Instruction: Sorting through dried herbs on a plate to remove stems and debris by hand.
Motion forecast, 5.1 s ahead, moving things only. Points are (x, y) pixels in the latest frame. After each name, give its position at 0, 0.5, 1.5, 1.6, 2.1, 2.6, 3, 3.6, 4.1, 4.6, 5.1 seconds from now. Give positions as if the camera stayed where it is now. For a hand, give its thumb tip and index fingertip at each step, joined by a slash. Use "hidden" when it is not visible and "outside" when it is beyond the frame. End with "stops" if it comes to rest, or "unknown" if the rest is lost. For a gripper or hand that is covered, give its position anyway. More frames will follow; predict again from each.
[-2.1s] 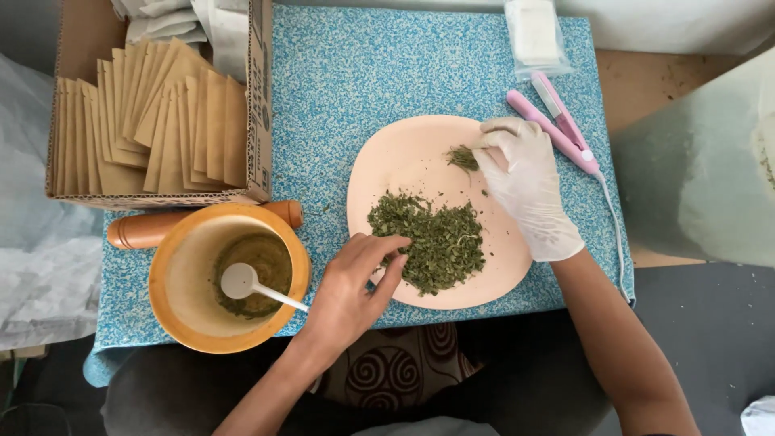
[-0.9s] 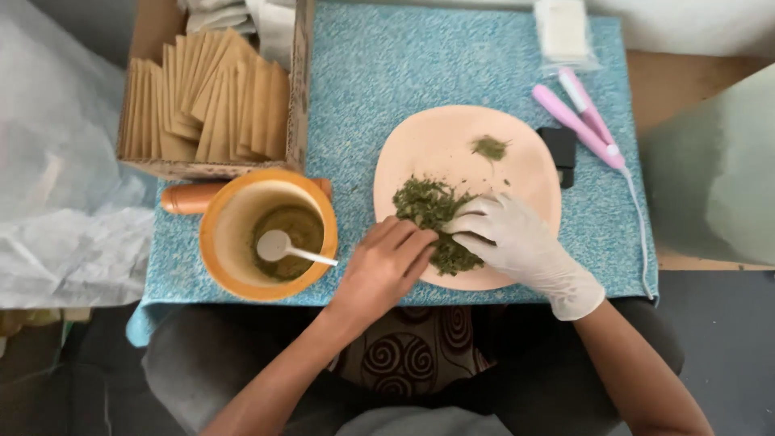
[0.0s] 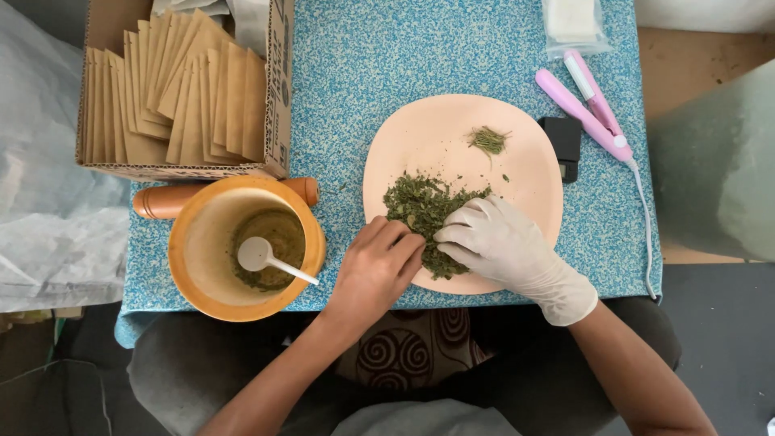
left hand: (421, 243)/(420, 248) (412, 238)/(415, 239) (419, 243)/(423, 250) (417, 243)/(421, 249) (411, 241)/(415, 248) (410, 241)/(414, 248) (410, 239)/(416, 246) (412, 241)/(416, 247) (417, 244)/(421, 249) (418, 244)/(427, 235) (427, 250)/(441, 251)
right hand: (439, 243)/(448, 239) (438, 242)/(447, 240) (441, 241)/(451, 238) (448, 240)/(457, 238) (473, 229)/(474, 221) (452, 210)/(455, 204) (447, 222)/(449, 218) (437, 239)/(440, 236) (434, 236)/(442, 236) (436, 239)/(442, 237) (438, 246)/(443, 246)

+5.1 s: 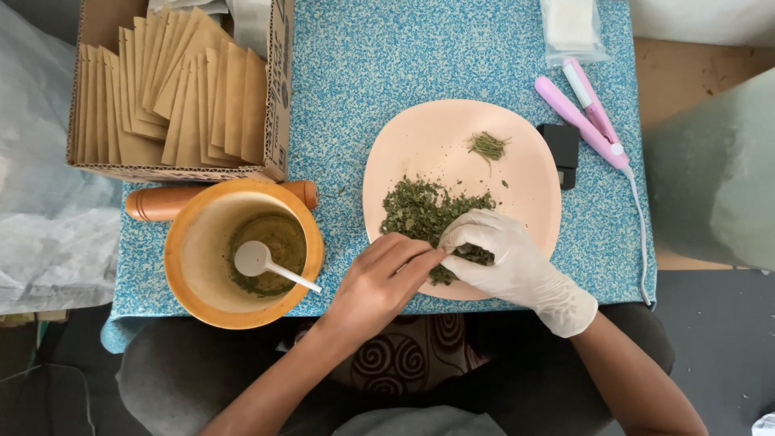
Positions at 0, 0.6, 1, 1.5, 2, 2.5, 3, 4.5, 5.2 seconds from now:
left hand: (428, 257)/(442, 258) (422, 247)/(431, 246) (423, 244)/(423, 246) (421, 242)/(423, 244) (420, 244)/(422, 243) (432, 249)/(434, 250) (431, 250)/(433, 252) (429, 249)/(431, 247) (426, 249)/(427, 220)
right hand: (437, 252)/(443, 252) (447, 246)/(447, 244) (467, 213)/(472, 211) (463, 224)/(471, 222) (454, 231)/(460, 228) (438, 245)/(446, 245) (443, 239)/(450, 244) (433, 248)/(440, 243) (493, 137)/(500, 137)

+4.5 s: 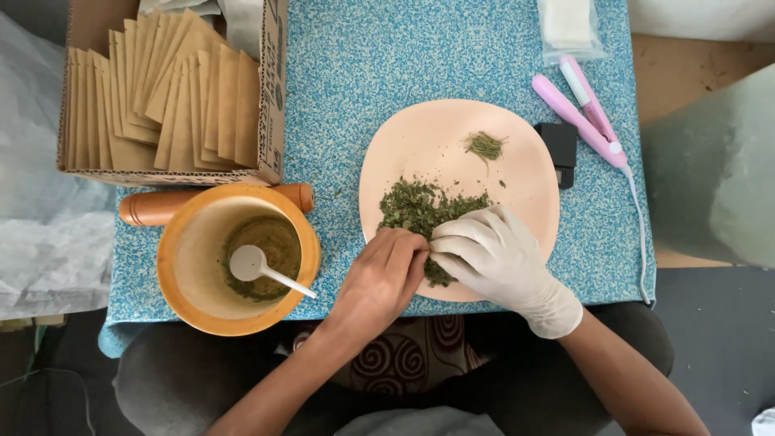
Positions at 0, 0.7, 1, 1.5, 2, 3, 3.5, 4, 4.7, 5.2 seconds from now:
pile of dried green herb leaves: (425, 217) (425, 217) (425, 217) (425, 217) (449, 230) (437, 229) (433, 221) stops
left hand: (426, 251)/(428, 250) (423, 251)/(424, 222) (421, 250)/(420, 220) (418, 245)/(419, 235) (445, 263)/(437, 234) (424, 249)/(427, 229) (420, 254)/(437, 249) (425, 252)/(436, 257) (420, 246)/(424, 244) (424, 248)/(432, 248)
right hand: (430, 250)/(437, 245) (490, 137)/(497, 137) (483, 136)/(491, 132) (506, 137)/(509, 125) (481, 230)/(488, 220) (452, 221)/(453, 218) (438, 252)/(437, 247) (443, 253)/(438, 255) (440, 252)/(438, 247) (443, 251)/(435, 243)

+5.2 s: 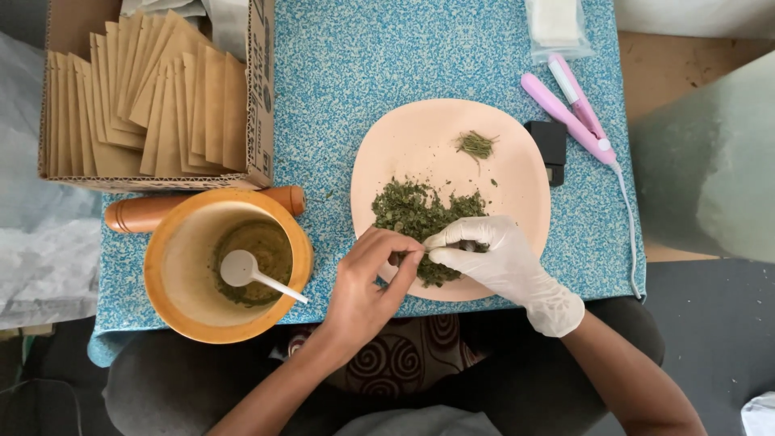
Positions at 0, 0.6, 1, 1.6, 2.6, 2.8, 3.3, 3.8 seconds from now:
right hand: (435, 251)/(427, 244) (433, 254)/(426, 245) (432, 258)/(425, 248) (434, 258)/(426, 246) (443, 238)/(431, 227) (447, 233)/(434, 224) (437, 246)/(445, 239) (438, 248)/(443, 245)

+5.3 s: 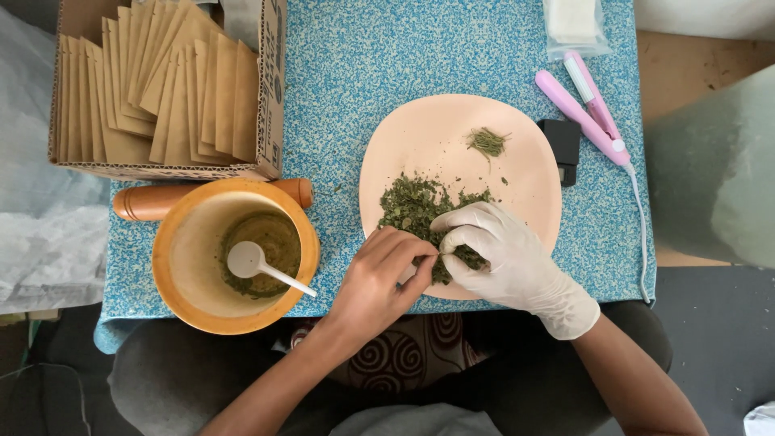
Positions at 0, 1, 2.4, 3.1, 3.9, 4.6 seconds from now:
pile of dried green herb leaves: (426, 217) (444, 223) stops
left hand: (431, 255)/(435, 257) (417, 245)/(422, 247) (420, 244)/(426, 246) (428, 254)/(435, 256) (434, 256)/(438, 239) (426, 250)/(434, 237)
right hand: (444, 248)/(447, 251) (443, 252)/(446, 250) (430, 246)/(437, 234) (444, 249)/(443, 242) (505, 182)/(488, 184) (493, 136)/(495, 134)

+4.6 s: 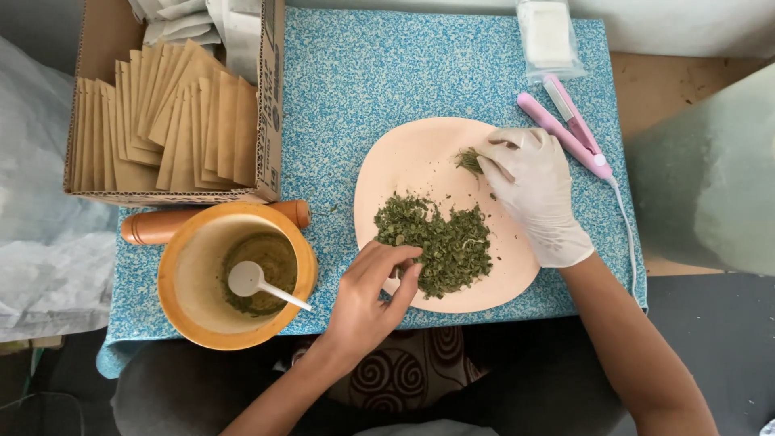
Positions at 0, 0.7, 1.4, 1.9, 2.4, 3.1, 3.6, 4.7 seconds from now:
pile of dried green herb leaves: (435, 241) (435, 241) (425, 245) (419, 244) (422, 241) (416, 242) (415, 243) (410, 239)
left hand: (416, 265)/(423, 253) (402, 253)/(408, 243) (398, 251)/(400, 244) (398, 248)/(398, 248) (405, 250)/(405, 238) (386, 250)/(410, 249) (399, 252)/(409, 239) (405, 253)/(407, 245)
right hand: (478, 155)/(481, 153) (474, 198)/(479, 183) (417, 228)/(414, 221) (428, 233)/(430, 231) (437, 244)/(441, 244) (420, 236)/(417, 231) (424, 243)/(428, 239) (431, 244)/(431, 243)

